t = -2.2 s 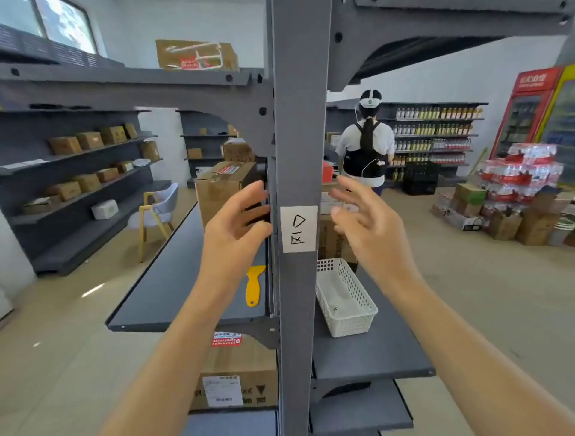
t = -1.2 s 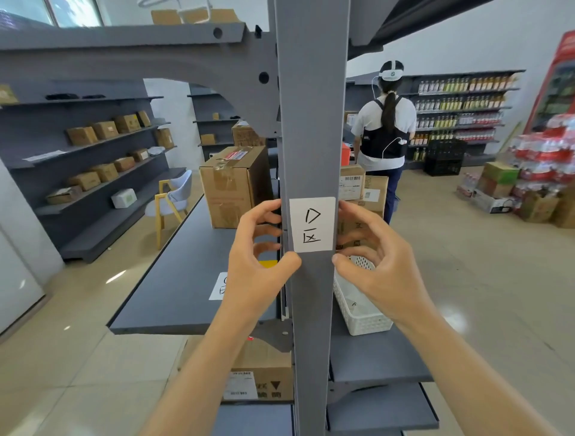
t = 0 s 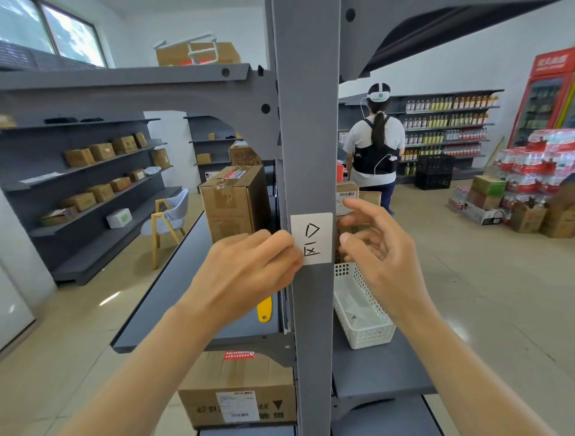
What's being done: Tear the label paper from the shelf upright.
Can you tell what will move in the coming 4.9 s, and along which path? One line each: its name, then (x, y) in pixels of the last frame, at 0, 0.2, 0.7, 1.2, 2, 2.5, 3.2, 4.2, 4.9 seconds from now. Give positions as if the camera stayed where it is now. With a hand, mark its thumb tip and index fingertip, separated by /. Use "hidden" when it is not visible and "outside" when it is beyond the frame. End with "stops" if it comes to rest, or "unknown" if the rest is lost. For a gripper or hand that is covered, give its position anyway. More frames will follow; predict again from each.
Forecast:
white label marked D区: (312, 238) (312, 238) (312, 238) (312, 238) (315, 239) (309, 242) (314, 238) (297, 244) (296, 213)
left hand: (295, 258)/(292, 256) (281, 267)/(291, 254) (292, 255)/(294, 251) (281, 257)/(296, 248) (301, 248)/(299, 248) (260, 223)/(293, 213) (305, 248)/(305, 226) (290, 223)/(299, 222) (290, 219)/(279, 187)
right hand: (345, 237)/(344, 203) (340, 236)/(341, 202) (344, 234)/(344, 200) (340, 238)/(341, 203) (320, 223)/(320, 260) (318, 233)/(316, 247) (318, 229)/(334, 220) (301, 232)/(300, 240) (318, 213)/(301, 202)

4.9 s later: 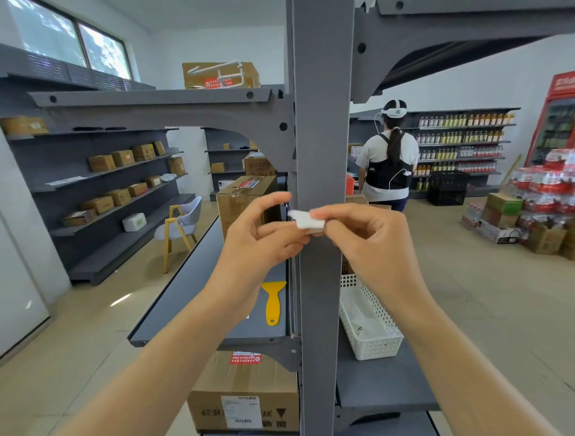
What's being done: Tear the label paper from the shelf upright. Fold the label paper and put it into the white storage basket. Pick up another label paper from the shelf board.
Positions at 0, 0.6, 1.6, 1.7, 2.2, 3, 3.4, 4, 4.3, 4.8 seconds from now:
white label marked D区: (307, 221) (311, 230) (407, 288) (394, 287) hidden hidden hidden hidden hidden hidden
white label marked C区: (242, 307) (242, 307) (242, 307) (242, 307) (242, 307) (242, 307) (242, 307) (239, 304) (239, 304) (194, 287)
left hand: (301, 226)/(293, 196) (306, 224)/(309, 215) (385, 273)/(379, 246) (377, 276)/(370, 253) (389, 280)/(387, 261) (214, 249)/(225, 237) (223, 276)/(224, 260) (245, 300)/(244, 283) (245, 301)/(238, 285) (213, 268)/(216, 246)
right hand: (328, 222)/(312, 211) (326, 223)/(320, 191) (411, 275)/(406, 261) (403, 280)/(396, 269) (406, 272)/(401, 258) (245, 231)/(240, 218) (247, 259)/(238, 244) (254, 284)/(255, 287) (252, 287)/(252, 291) (219, 274)/(214, 287)

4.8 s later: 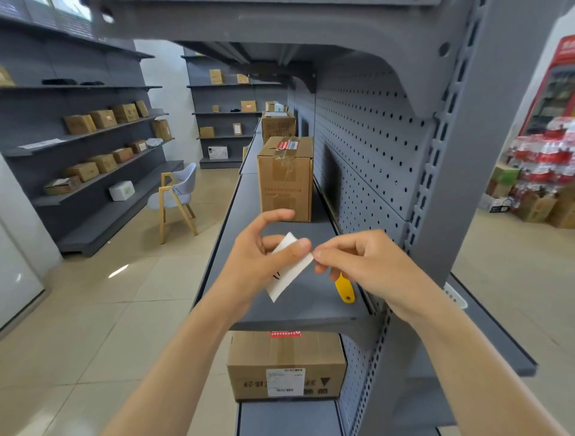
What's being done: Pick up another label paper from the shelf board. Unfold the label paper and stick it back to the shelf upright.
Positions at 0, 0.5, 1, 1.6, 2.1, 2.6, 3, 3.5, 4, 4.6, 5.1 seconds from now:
white label marked C区: (287, 266) (318, 296) (465, 294) outside outside (540, 213) (462, 224) (461, 231) (552, 215) (527, 211) (489, 209)
translucent label backing paper: hidden hidden hidden (468, 269) (541, 232) (504, 257) (420, 292) (411, 287) stops
left hand: (308, 243)/(297, 216) (347, 266)/(332, 229) (479, 254)/(466, 253) (535, 251)/(563, 260) (535, 221)/(548, 223) (501, 216)/(518, 220) (440, 230)/(443, 234) (434, 233)/(439, 233) (511, 203)/(513, 206) (506, 186)/(489, 201) (467, 185)/(445, 200)
right hand: (314, 250)/(309, 265) (346, 276)/(346, 298) (445, 261)/(443, 276) outside outside outside (454, 259)/(457, 266) (477, 241)/(472, 223) (556, 206)/(565, 200) (531, 188)/(521, 182) (496, 184)/(488, 196)

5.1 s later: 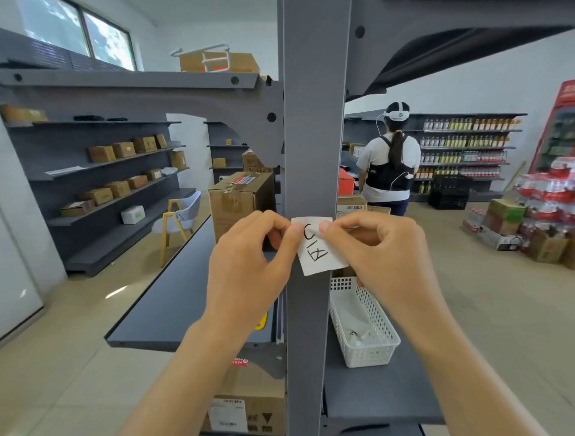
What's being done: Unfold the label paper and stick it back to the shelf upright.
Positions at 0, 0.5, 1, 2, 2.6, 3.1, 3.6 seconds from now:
left hand: (300, 223)/(295, 235) (299, 221)/(293, 240) (296, 217)/(283, 221) (299, 244)/(285, 246) (302, 254)/(280, 245) (302, 199)/(274, 181) (301, 260)/(285, 239)
right hand: (326, 223)/(325, 233) (325, 219)/(329, 235) (298, 212)/(337, 216) (318, 243)/(344, 250) (320, 253)/(352, 260) (306, 209)/(341, 212) (309, 249)/(344, 251)

